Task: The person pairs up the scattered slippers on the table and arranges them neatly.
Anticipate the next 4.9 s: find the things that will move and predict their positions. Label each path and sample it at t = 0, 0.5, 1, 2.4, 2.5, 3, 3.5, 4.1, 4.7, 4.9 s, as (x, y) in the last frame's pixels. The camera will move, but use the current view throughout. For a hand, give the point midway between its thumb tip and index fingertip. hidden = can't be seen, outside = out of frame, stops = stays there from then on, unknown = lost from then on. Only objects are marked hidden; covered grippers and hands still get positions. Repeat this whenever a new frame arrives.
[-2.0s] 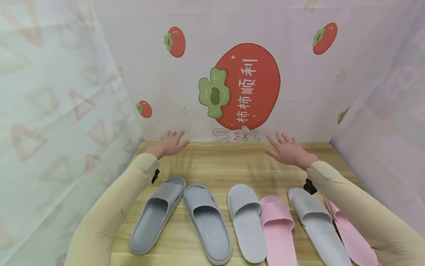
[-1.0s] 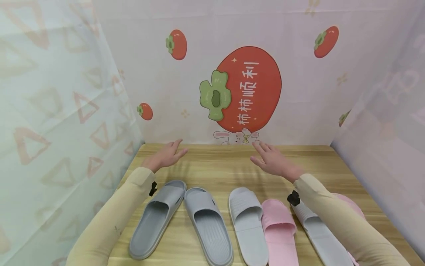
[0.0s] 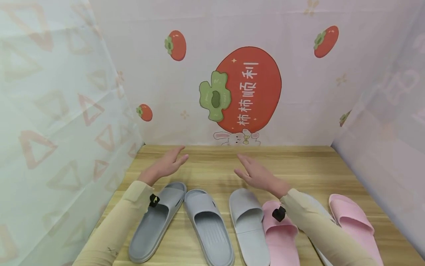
left hand: (185, 152) (185, 157) (182, 162) (179, 177) (179, 179) (179, 186) (179, 192) (177, 197) (174, 203) (174, 202)
right hand: (236, 163) (227, 171) (217, 179) (194, 199) (194, 201) (191, 205) stops

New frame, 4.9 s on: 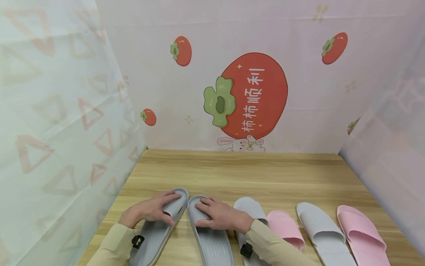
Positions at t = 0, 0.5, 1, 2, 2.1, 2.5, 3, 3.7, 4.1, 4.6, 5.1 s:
blue-gray thick-soled slipper: (159, 228) (163, 229) (165, 229) (172, 222) (173, 222) (177, 218) (181, 214) (187, 207) (187, 206) (189, 202) (190, 199)
blue-gray thick-soled slipper: (212, 234) (211, 233) (212, 232) (214, 225) (214, 225) (213, 220) (213, 217) (214, 210) (214, 208) (215, 204) (217, 201)
left hand: (177, 209) (178, 209) (177, 207) (185, 197) (185, 197) (186, 193) (192, 189) (197, 185) (197, 184) (199, 180) (201, 180)
right hand: (194, 215) (197, 212) (199, 209) (205, 204) (205, 203) (203, 200) (206, 194) (208, 188) (208, 186) (208, 184) (208, 182)

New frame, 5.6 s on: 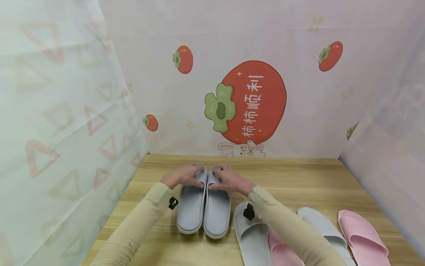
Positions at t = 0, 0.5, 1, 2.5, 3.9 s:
blue-gray thick-soled slipper: (193, 198) (194, 193) (191, 191) (189, 181) (187, 176)
blue-gray thick-soled slipper: (218, 200) (219, 195) (215, 193) (211, 184) (208, 178)
left hand: (203, 180) (204, 176) (202, 173) (199, 165) (194, 160)
right hand: (210, 182) (211, 177) (208, 175) (205, 166) (201, 162)

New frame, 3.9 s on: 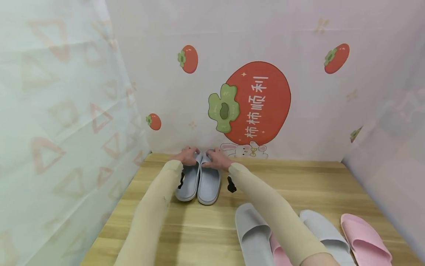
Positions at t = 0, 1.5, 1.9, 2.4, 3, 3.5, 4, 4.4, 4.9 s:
left hand: (196, 160) (198, 162) (199, 159) (200, 154) (205, 152) (205, 155) (207, 158) (209, 161) (216, 165)
right hand: (204, 162) (207, 162) (208, 160) (211, 158) (217, 159) (223, 159) (231, 160) (234, 160) (241, 166)

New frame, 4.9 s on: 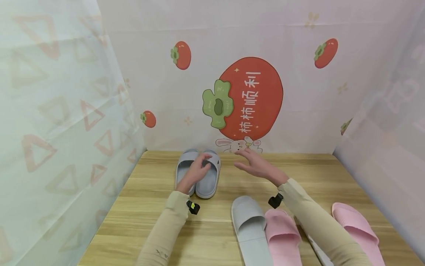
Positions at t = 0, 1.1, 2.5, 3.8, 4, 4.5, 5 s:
light gray ribbed slipper: (317, 247) (317, 247) (317, 247) (317, 247) (317, 247) (317, 247) (319, 232)
left hand: (211, 160) (228, 169) (246, 191) (257, 210) stops
right hand: (235, 160) (253, 170) (268, 190) (287, 214) (290, 217) (298, 222) (302, 222)

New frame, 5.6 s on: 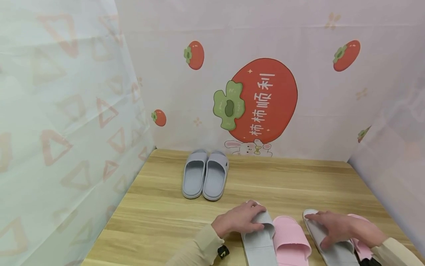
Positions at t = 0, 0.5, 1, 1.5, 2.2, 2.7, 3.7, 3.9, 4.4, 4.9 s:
light gray ribbed slipper: (259, 241) (258, 240) (255, 236) (256, 233) (258, 228) (261, 225) (262, 219) (261, 217) (259, 212) (256, 206)
light gray ribbed slipper: (334, 247) (334, 246) (329, 242) (323, 236) (313, 231) (304, 228) (292, 222) (291, 220) (288, 215) (285, 209)
left hand: (266, 221) (265, 220) (263, 214) (263, 210) (265, 204) (267, 202) (268, 195) (267, 194) (266, 188) (264, 184)
right hand: (317, 232) (320, 231) (317, 224) (312, 216) (300, 209) (291, 206) (281, 197) (280, 195) (278, 190) (274, 186)

